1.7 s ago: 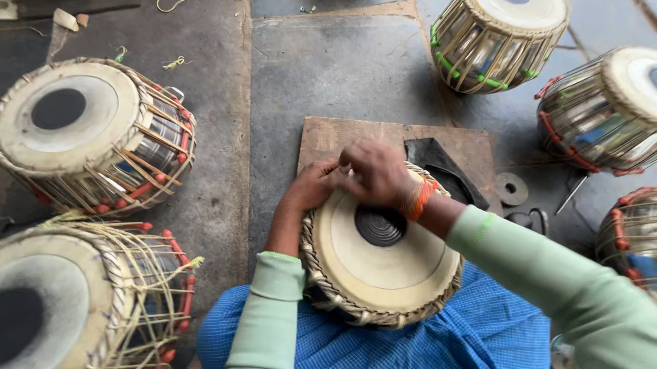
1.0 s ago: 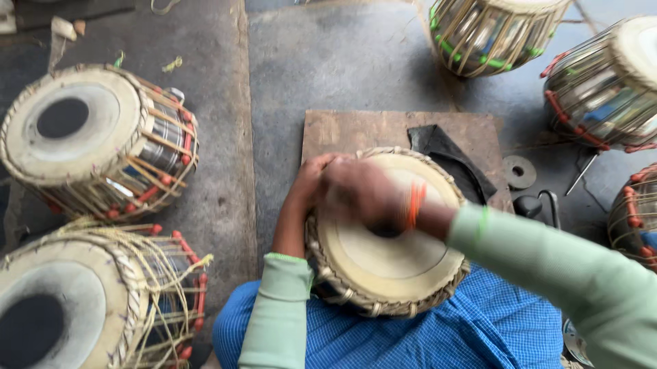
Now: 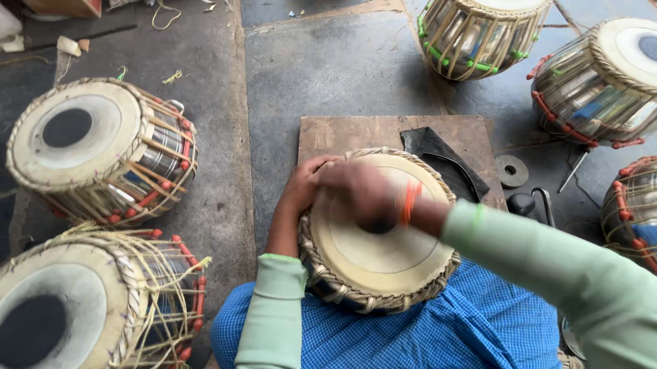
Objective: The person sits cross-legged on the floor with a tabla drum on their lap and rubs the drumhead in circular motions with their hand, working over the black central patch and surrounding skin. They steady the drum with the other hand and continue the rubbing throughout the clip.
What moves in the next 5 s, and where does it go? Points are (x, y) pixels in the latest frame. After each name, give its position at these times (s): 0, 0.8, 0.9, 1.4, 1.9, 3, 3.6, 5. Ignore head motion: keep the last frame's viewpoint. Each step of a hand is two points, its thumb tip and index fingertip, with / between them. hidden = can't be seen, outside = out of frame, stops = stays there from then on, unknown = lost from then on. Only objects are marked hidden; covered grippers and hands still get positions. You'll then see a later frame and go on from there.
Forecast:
left hand: (333, 164)/(340, 159) (331, 164)/(335, 160) (331, 164)/(336, 159) (329, 166)/(334, 160) (331, 165)/(333, 162) (325, 166)/(327, 158) stops
right hand: (328, 204)/(328, 196) (328, 230)/(328, 218) (327, 196)/(333, 191) (333, 190)/(338, 182) (324, 187)/(328, 179) (330, 186)/(334, 180) (345, 179)/(358, 176) (360, 184)/(367, 184)

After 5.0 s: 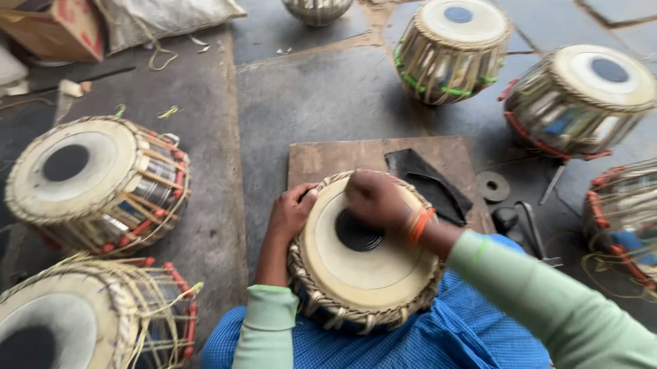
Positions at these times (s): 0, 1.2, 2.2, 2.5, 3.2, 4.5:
right hand: (348, 205)/(354, 204) (345, 239)/(351, 230) (306, 244)/(306, 234) (316, 212)/(315, 199) (320, 212)/(322, 201) (319, 208)/(322, 199)

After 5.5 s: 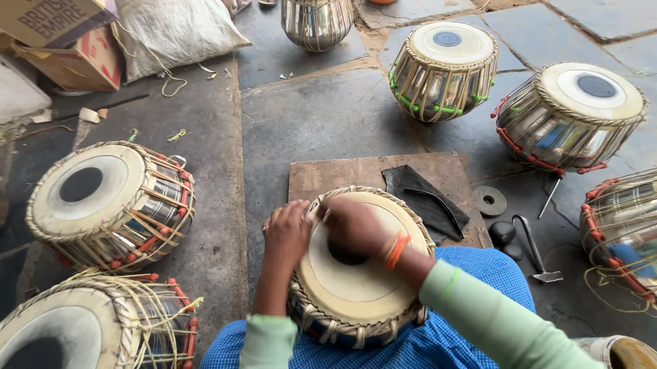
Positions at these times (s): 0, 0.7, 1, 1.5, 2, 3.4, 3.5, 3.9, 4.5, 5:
tabla drum with cream head and braided rim: (359, 266) (345, 269) (342, 270) (337, 270) (340, 269) (343, 267) stops
small thin pale scraper: (325, 214) hidden hidden hidden (289, 209) hidden hidden hidden hidden (336, 204)
left hand: (313, 218)/(308, 202) (348, 225)/(347, 226) (346, 216)/(341, 210) (351, 221)/(343, 222) (333, 216)/(330, 217) (350, 223)/(344, 214) (350, 222)/(344, 212) (346, 213)/(338, 202) (343, 205)/(336, 197) (349, 205)/(339, 189)
right hand: (322, 227)/(320, 219) (381, 214)/(375, 202) (378, 217)/(373, 203) (375, 219)/(378, 202) (373, 218)/(379, 200) (379, 214)/(383, 198) (380, 215)/(385, 198) (382, 213)/(384, 199) stops

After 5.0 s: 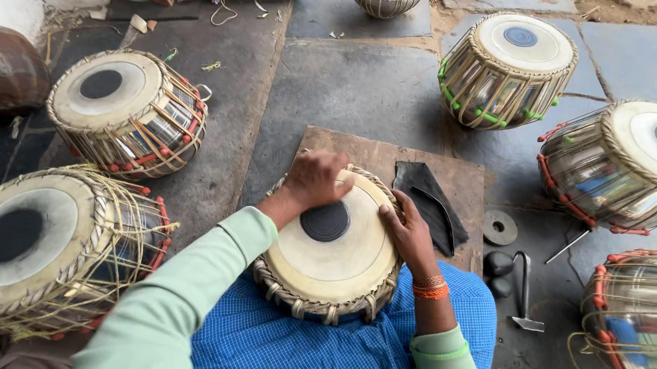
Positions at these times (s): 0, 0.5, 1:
small thin pale scraper: (340, 181) (341, 174) (341, 167)

